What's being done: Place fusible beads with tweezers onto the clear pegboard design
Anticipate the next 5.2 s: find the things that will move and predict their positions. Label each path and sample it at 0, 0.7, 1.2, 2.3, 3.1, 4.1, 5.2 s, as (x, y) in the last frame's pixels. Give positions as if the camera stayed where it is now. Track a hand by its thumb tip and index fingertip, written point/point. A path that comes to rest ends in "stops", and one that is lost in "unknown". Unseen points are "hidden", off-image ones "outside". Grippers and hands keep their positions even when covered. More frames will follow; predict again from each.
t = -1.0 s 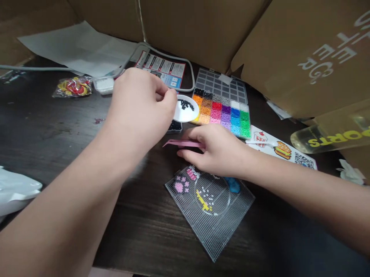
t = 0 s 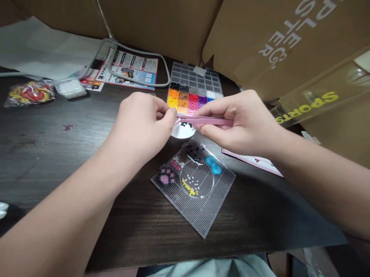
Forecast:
pink tweezers: (203, 120) (211, 140) hidden (231, 172) (210, 133) (205, 135) (217, 140)
clear square pegboard with bead designs: (195, 180) (195, 180) (195, 180) (201, 188) (191, 172) stops
left hand: (174, 114)/(173, 126) (171, 108)/(170, 124) (173, 106)/(170, 122) (171, 113)/(171, 126) (169, 111)/(172, 122) (168, 110)/(172, 127) (173, 112)/(175, 124)
right hand: (198, 125)/(193, 132) (210, 144)/(211, 144) unknown

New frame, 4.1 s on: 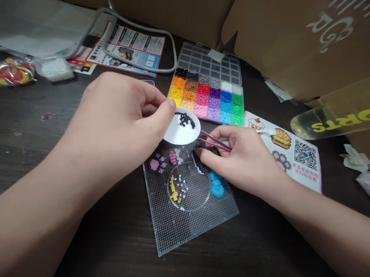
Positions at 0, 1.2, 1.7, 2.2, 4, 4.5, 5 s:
small white dish of black beads: (181, 126) (179, 129) (178, 129) (180, 131) hidden (182, 135) (181, 135)
pink tweezers: (213, 140) (228, 149) (226, 147) (233, 145) (223, 143) (223, 145) (220, 145)
left hand: (165, 105)/(168, 127) (172, 108)/(174, 124) (169, 106)/(171, 122) (173, 111)/(173, 128) unknown
right hand: (199, 154)/(204, 152) (219, 162)/(221, 155) (214, 155)/(214, 154) (219, 148)/(224, 149) (208, 152)/(211, 156) (209, 154)/(208, 158) (211, 153)/(208, 156)

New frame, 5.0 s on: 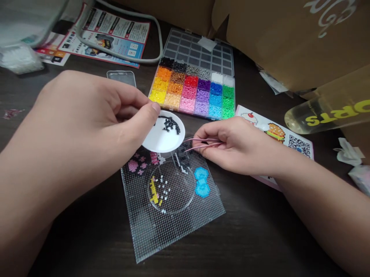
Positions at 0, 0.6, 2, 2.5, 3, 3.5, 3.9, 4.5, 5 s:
small white dish of black beads: (162, 132) (163, 132) (163, 132) (163, 132) (164, 132) (164, 132) (164, 133) (172, 140) (160, 127)
pink tweezers: (207, 142) (207, 143) (209, 141) (209, 140) (209, 140) (205, 148) (208, 140) (217, 131) (209, 138)
left hand: (152, 107)/(151, 118) (148, 105)/(150, 110) (154, 100)/(152, 123) (153, 102)/(151, 125) (155, 105)/(153, 129) (153, 106)/(151, 128) (155, 108)/(154, 129) (168, 117)/(166, 136) (153, 108)/(153, 125)
right hand: (198, 150)/(195, 154) (202, 152)/(197, 157) (201, 150)/(197, 154) (203, 151)/(198, 156) (203, 152)/(198, 154) (205, 152)/(199, 155) (199, 150)/(200, 151) (190, 141)/(201, 150) (196, 143)/(206, 149)

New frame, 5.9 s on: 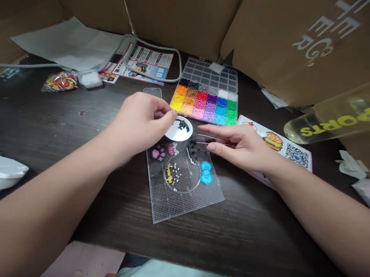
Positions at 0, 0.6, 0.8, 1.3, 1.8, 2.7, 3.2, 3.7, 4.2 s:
small white dish of black beads: (177, 129) (178, 129) (179, 129) (180, 131) (180, 133) (178, 128) (179, 129) (182, 134) (180, 130)
pink tweezers: (215, 141) (212, 140) (210, 140) (209, 140) (213, 134) (210, 144) (210, 143) (212, 135) (213, 154)
left hand: (175, 115)/(173, 126) (176, 113)/(172, 126) (180, 114)/(173, 127) (179, 115)/(174, 128) (178, 117)/(176, 128) (176, 113)/(173, 126) (176, 114)/(173, 128) (181, 120)/(179, 131) (177, 115)/(174, 129)
right hand: (204, 150)/(195, 132) (199, 146)/(195, 145) (197, 146)/(194, 144) (196, 147)/(193, 148) (198, 142)/(197, 135) (197, 149)/(193, 146) (198, 149)/(193, 146) (196, 143)/(198, 135) (204, 162)/(198, 160)

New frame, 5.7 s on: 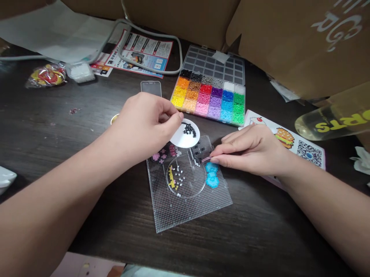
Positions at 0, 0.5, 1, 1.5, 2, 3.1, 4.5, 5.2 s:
small white dish of black beads: (184, 133) (188, 139) (185, 134) (185, 135) (190, 142) (187, 135) (188, 137) (188, 138)
pink tweezers: (222, 155) (226, 141) (221, 155) (220, 157) (226, 142) (219, 154) stops
left hand: (182, 117)/(179, 129) (188, 123)/(185, 134) (183, 117)/(181, 130) (183, 118)/(182, 129) (189, 126)/(186, 137) (184, 118)/(182, 130) stops
right hand: (211, 164)/(205, 163) (209, 152)/(209, 142) (211, 165)/(202, 160) (208, 163)/(200, 164) (210, 151)/(210, 143) (207, 161)/(199, 160) stops

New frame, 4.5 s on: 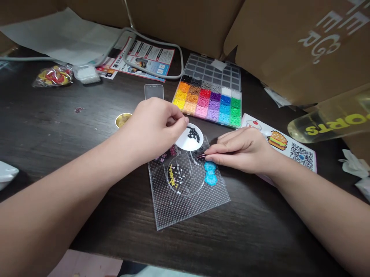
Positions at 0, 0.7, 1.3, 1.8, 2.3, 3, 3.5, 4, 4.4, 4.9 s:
small white dish of black beads: (188, 137) (188, 138) (187, 135) (185, 129) (185, 129) (187, 134) (186, 130) (186, 130) (185, 130) (187, 137)
pink tweezers: (217, 153) (217, 154) (223, 138) (215, 152) (215, 153) (225, 139) (216, 151) (215, 151) (215, 150) (222, 138)
left hand: (188, 121)/(183, 133) (187, 121)/(184, 133) (184, 119)/(181, 130) (179, 113)/(177, 127) (180, 112)/(175, 128) (185, 120)/(182, 130) (183, 114)/(177, 127) (183, 113)/(175, 128) (182, 114)/(176, 128) (186, 122)/(184, 132)
right hand: (207, 161)/(199, 160) (207, 161)/(200, 161) (210, 144)/(208, 139) (205, 159)/(197, 157) (206, 160)/(198, 159) (208, 145)/(205, 141) (203, 157)/(198, 157) (203, 157)/(196, 157) (204, 157)/(198, 156) (205, 142)/(203, 136)

